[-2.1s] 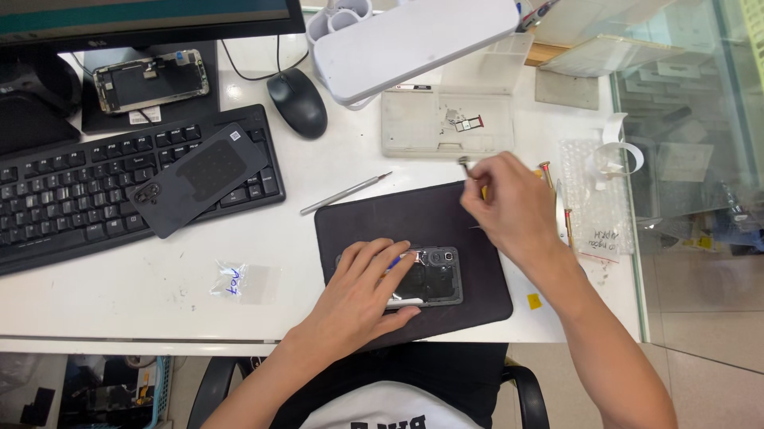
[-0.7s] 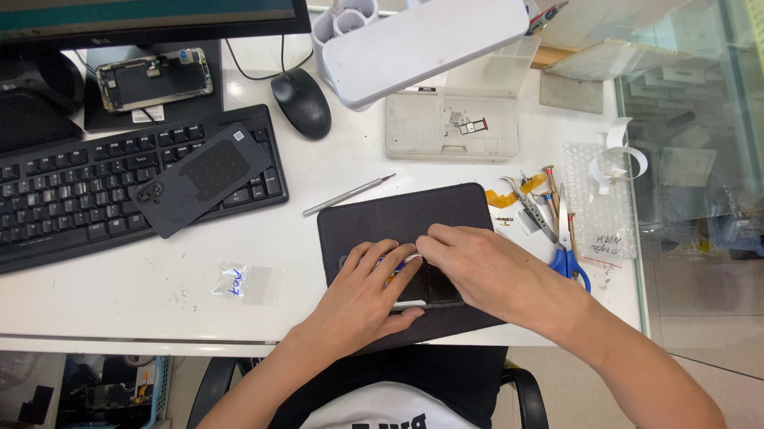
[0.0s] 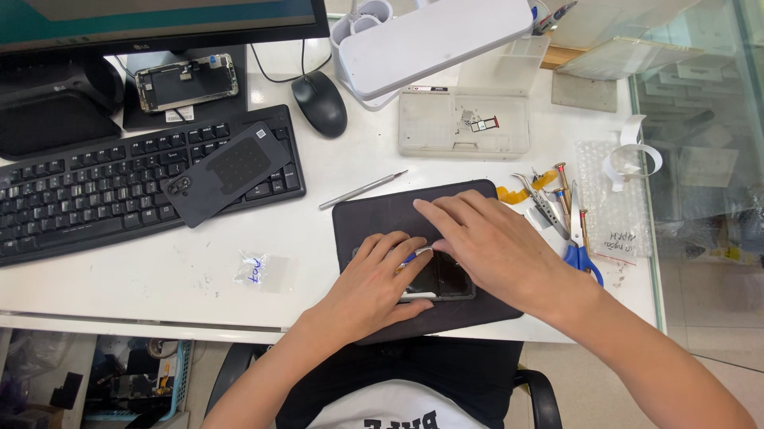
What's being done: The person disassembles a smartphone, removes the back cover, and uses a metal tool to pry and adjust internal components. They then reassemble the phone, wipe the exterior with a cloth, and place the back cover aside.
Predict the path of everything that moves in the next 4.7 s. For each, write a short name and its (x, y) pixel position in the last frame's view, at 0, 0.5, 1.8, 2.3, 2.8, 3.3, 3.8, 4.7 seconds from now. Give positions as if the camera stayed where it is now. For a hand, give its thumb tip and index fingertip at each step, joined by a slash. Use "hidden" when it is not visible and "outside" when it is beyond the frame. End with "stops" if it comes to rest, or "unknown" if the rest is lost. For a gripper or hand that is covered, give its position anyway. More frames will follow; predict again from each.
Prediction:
gold precision screwdriver: hidden (450, 239) (475, 221) (477, 220) (478, 220) (474, 223) hidden hidden
left hand: (427, 309)/(426, 254) (431, 291)/(428, 242) (433, 256)/(432, 241) (430, 259)/(436, 249) stops
right hand: (438, 248)/(423, 201) (447, 255)/(429, 197) (466, 237)/(459, 189) (465, 237)/(458, 189) (466, 237)/(459, 189) (459, 239)/(451, 192) (457, 236)/(425, 206) (452, 234)/(442, 203)

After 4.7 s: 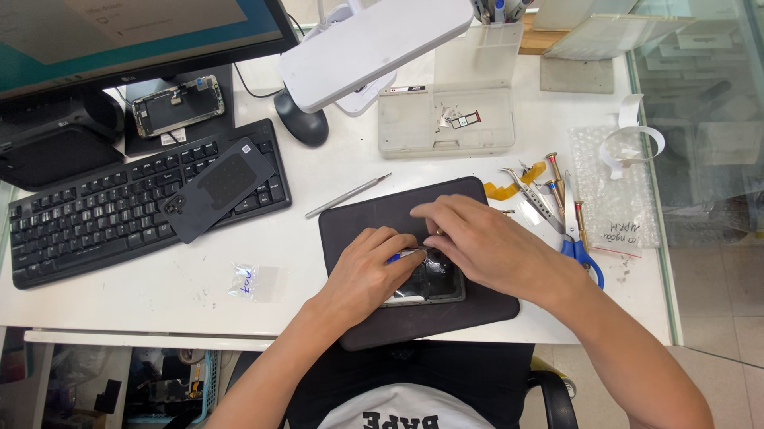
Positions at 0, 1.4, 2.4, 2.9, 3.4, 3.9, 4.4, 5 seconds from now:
opened smartphone: (406, 276) (404, 276) (405, 272) (405, 272) (396, 281) (391, 259) (368, 254) (370, 251)
gold precision screwdriver: hidden (454, 218) (602, 144) (609, 162) (527, 207) (531, 226) stops
left hand: (412, 269)/(421, 255) (413, 271)/(419, 258) (464, 104)/(461, 102) (447, 248)/(448, 197) (411, 313)/(414, 265) (402, 287)/(388, 260) (391, 258)/(385, 228) (395, 262)/(394, 220)
right hand: (430, 243)/(418, 212) (447, 232)/(430, 199) (578, 153)/(612, 100) (589, 165)/(607, 145) (521, 223)/(516, 210) (520, 231)/(512, 218) (545, 235)/(545, 220) (533, 232)/(520, 204)

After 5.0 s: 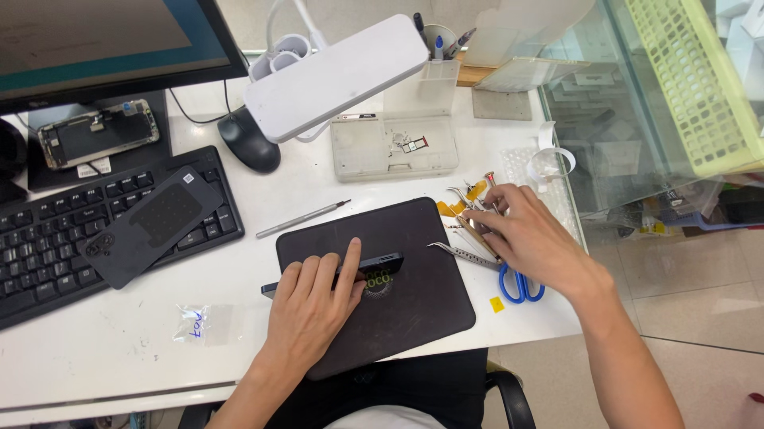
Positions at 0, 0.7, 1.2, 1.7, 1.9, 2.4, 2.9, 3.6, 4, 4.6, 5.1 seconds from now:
opened smartphone: (333, 274) (336, 274) (336, 276) (337, 277) (338, 275) (336, 275) (333, 276) (334, 279) (339, 289) (343, 279) (337, 281)
gold precision screwdriver: (477, 238) (477, 238) (477, 238) (477, 238) (477, 238) (469, 251) (487, 286) (475, 266) stops
thin square metal pry card: (481, 219) (481, 219) (481, 219) (481, 219) (477, 220) hidden hidden (524, 311) (543, 339) (430, 280) (407, 292)
left hand: (358, 282)/(355, 240) (355, 282)/(356, 242) (356, 283)/(356, 245) (356, 284)/(358, 246) (355, 281)/(358, 245) (354, 281)/(357, 244) (355, 280)/(356, 245) (354, 282)/(356, 248) (349, 295)/(350, 270) (365, 286)/(355, 255) (363, 284)/(356, 258)
right hand: (482, 241)/(468, 216) (476, 242)/(465, 216) (476, 239)/(473, 218) (497, 224)/(481, 201) (490, 245)/(474, 222) (489, 297)/(485, 258) (491, 328)/(498, 294) (511, 349)/(518, 322) (544, 341)/(555, 336) (434, 282)/(442, 263) (403, 289)/(406, 282)

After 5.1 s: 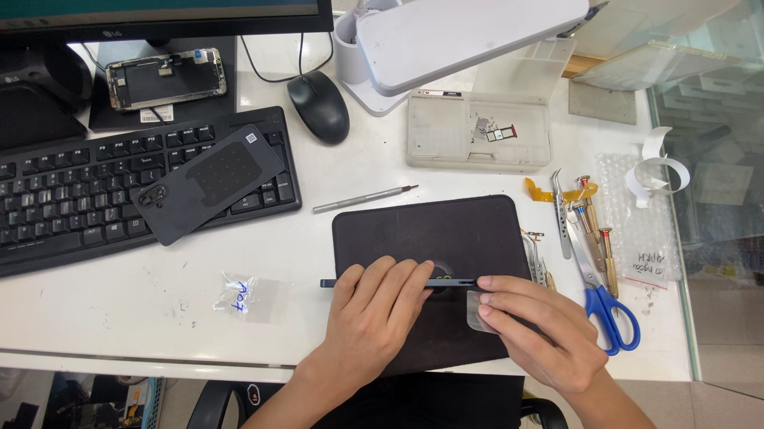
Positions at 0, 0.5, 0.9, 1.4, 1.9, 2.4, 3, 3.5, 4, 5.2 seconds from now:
thin square metal pry card: (482, 311) (478, 307) (479, 302) (472, 306) (472, 304) (468, 306) (466, 308) (464, 310) (462, 319) (491, 315)
left hand: (425, 291)/(425, 262) (426, 291)/(425, 266) (427, 294)/(423, 272) (425, 291)/(421, 271) (424, 295)/(420, 275) (422, 303)/(424, 278) (427, 297)/(411, 298) (433, 297)/(409, 300) (438, 310)/(419, 312) (354, 281)/(353, 261)
right hand: (474, 306)/(482, 300) (471, 305)/(478, 297) (477, 300)/(480, 293) (474, 305)/(474, 293) (474, 298)/(477, 290) (471, 301)/(470, 292) (464, 304)/(469, 294) (463, 304)/(466, 294) (466, 311)/(467, 297) (492, 311)/(501, 299)

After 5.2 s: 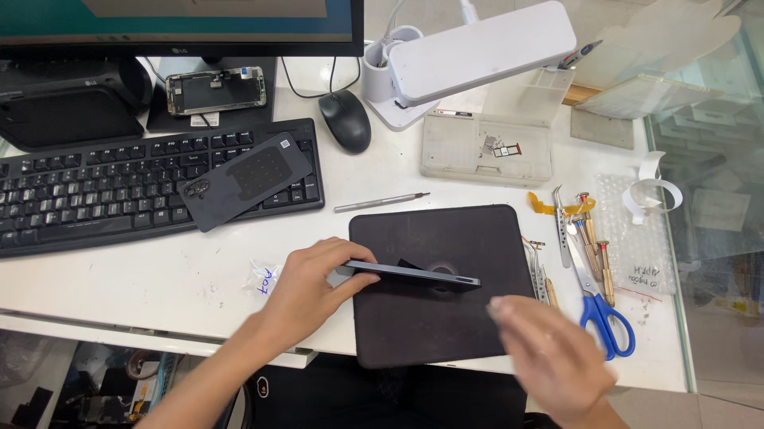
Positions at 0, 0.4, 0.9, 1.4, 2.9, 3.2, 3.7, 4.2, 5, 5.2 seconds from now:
opened smartphone: (409, 274) (410, 278) (432, 275) (440, 268) (450, 256) (438, 263) (449, 275) (456, 282) (459, 286) (464, 301)
thin square metal pry card: (497, 311) (501, 276) (499, 265) stops
left hand: (371, 280)/(371, 263) (388, 275)/(384, 260) (434, 266)/(427, 249) (447, 270)/(430, 251) (468, 270)/(406, 188) (469, 301)/(403, 216) (477, 306)/(415, 223) (479, 318)/(426, 228) (480, 328)/(437, 233) (482, 340)/(457, 246)
right hand: (497, 310)/(506, 296) (502, 286)/(504, 252) (475, 314)/(465, 288) (481, 300)/(469, 259) (491, 245)/(481, 217) (481, 269)/(469, 225) (495, 291)/(470, 238) (515, 327)/(464, 244) (526, 329)/(460, 241) (527, 334)/(464, 266)

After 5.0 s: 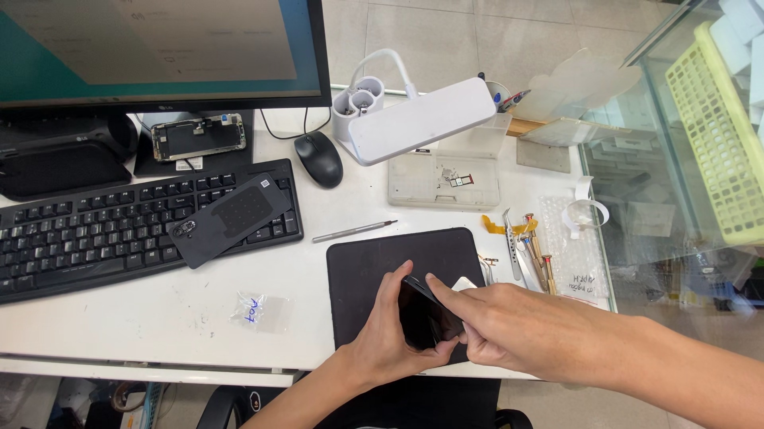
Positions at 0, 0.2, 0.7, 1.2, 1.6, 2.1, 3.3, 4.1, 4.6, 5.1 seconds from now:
opened smartphone: (429, 312) (434, 325) (436, 327) (439, 335) (442, 338) (442, 348) (424, 327) (429, 335) (444, 352) (420, 326)
left hand: (451, 345)/(407, 266) (453, 356)/(424, 277) (451, 354)/(417, 275) (440, 364)/(441, 299) (439, 366)/(449, 300) (442, 376)/(459, 313) (428, 351)/(426, 277) (423, 359)/(446, 301) (417, 349)/(438, 291) (415, 347)/(395, 258)
right hand: (484, 349)/(426, 274) (486, 353)/(432, 293) (472, 341)/(432, 293) (488, 349)/(448, 297) (495, 348)/(458, 322) (512, 365)/(542, 358) (474, 358)/(440, 301) (492, 358)/(455, 322) (477, 366)/(493, 362) (445, 348)/(458, 349)

